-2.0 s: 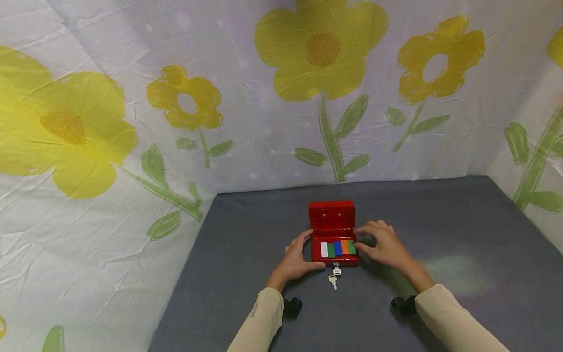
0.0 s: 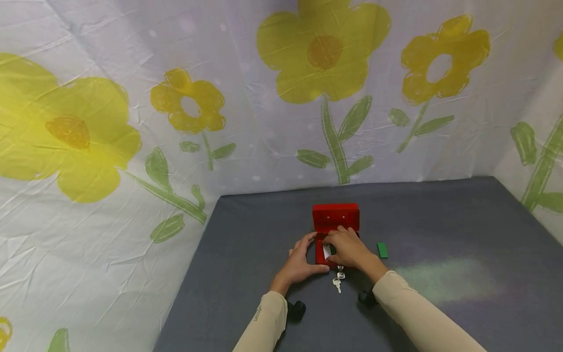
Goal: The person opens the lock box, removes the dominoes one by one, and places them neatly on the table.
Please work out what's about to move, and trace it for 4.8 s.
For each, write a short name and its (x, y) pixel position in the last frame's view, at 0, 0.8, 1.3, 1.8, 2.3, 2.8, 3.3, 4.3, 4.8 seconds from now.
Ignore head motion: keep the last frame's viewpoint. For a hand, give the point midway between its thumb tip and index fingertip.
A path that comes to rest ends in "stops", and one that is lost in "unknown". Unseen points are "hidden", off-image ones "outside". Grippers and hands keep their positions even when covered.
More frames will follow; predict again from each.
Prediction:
white domino: (326, 251) (328, 248) (332, 248) (338, 245) (351, 241) (365, 240) (383, 242) (391, 250) (391, 249)
right hand: (320, 252) (321, 248) (324, 247) (329, 245) (342, 241) (356, 239) (373, 241) (380, 249) (378, 245)

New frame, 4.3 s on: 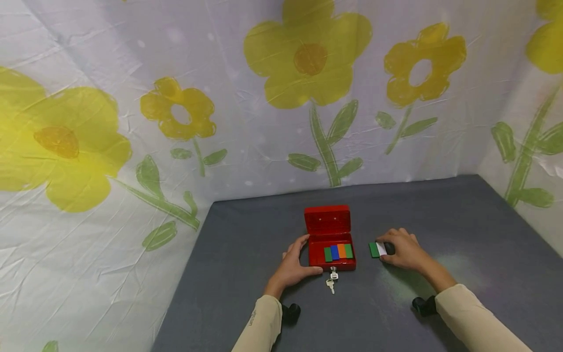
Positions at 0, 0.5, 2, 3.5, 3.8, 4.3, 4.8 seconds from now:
green domino: (328, 254) (328, 254) (328, 254) (327, 251) (330, 248) (336, 245) (347, 242)
right hand: (371, 249) (369, 245) (324, 250) (319, 251) (322, 249) (329, 247) (337, 244)

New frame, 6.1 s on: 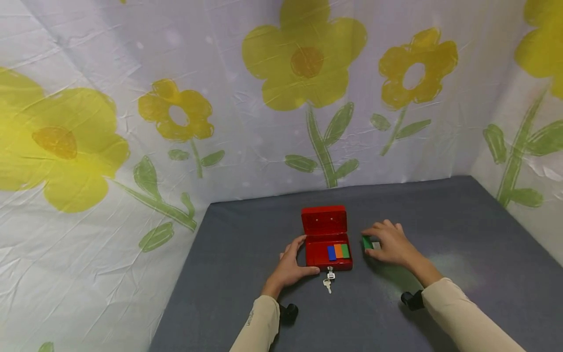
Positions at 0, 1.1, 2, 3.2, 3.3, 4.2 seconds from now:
green domino: (367, 242) (385, 248) (385, 248) hidden hidden (385, 248)
right hand: (358, 242) (376, 247) (375, 248) (354, 245) (352, 245) (333, 251)

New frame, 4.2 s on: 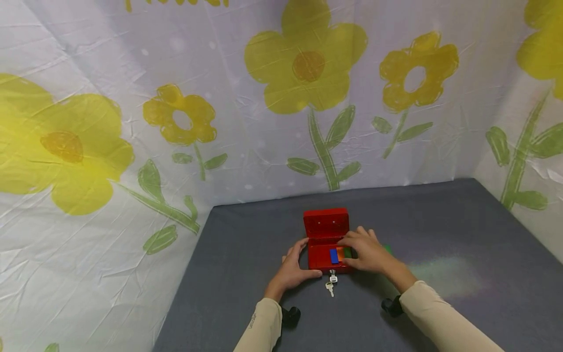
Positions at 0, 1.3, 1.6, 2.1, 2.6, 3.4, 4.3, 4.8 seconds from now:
blue domino: (333, 256) (332, 256) (332, 256) (333, 256) (332, 255) (333, 252) (341, 247) (350, 248)

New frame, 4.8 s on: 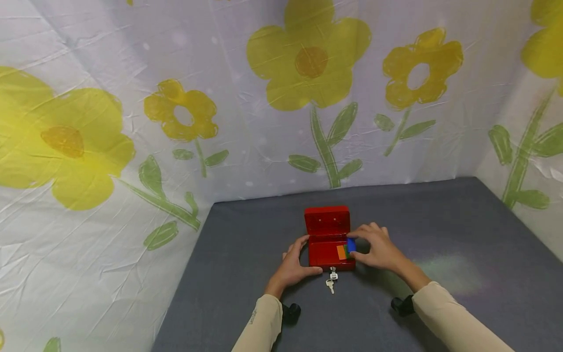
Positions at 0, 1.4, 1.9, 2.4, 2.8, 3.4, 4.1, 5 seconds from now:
blue domino: (351, 245) (380, 250) (391, 248) (398, 249) stops
right hand: (343, 245) (371, 248) (382, 246) (388, 247) (387, 248) (387, 248) (369, 243) (342, 247)

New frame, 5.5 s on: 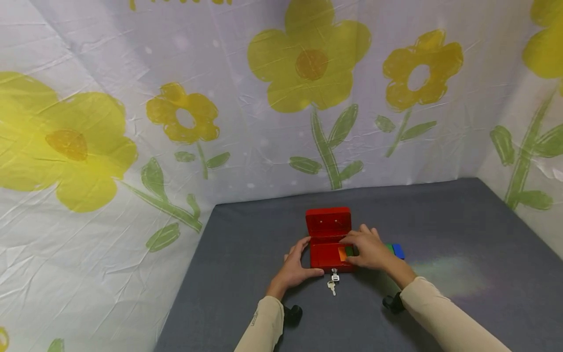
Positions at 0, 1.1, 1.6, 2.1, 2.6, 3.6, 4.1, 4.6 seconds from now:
orange domino: (342, 253) (342, 253) (342, 253) (341, 252) (343, 252) (345, 249) (347, 247) (352, 246)

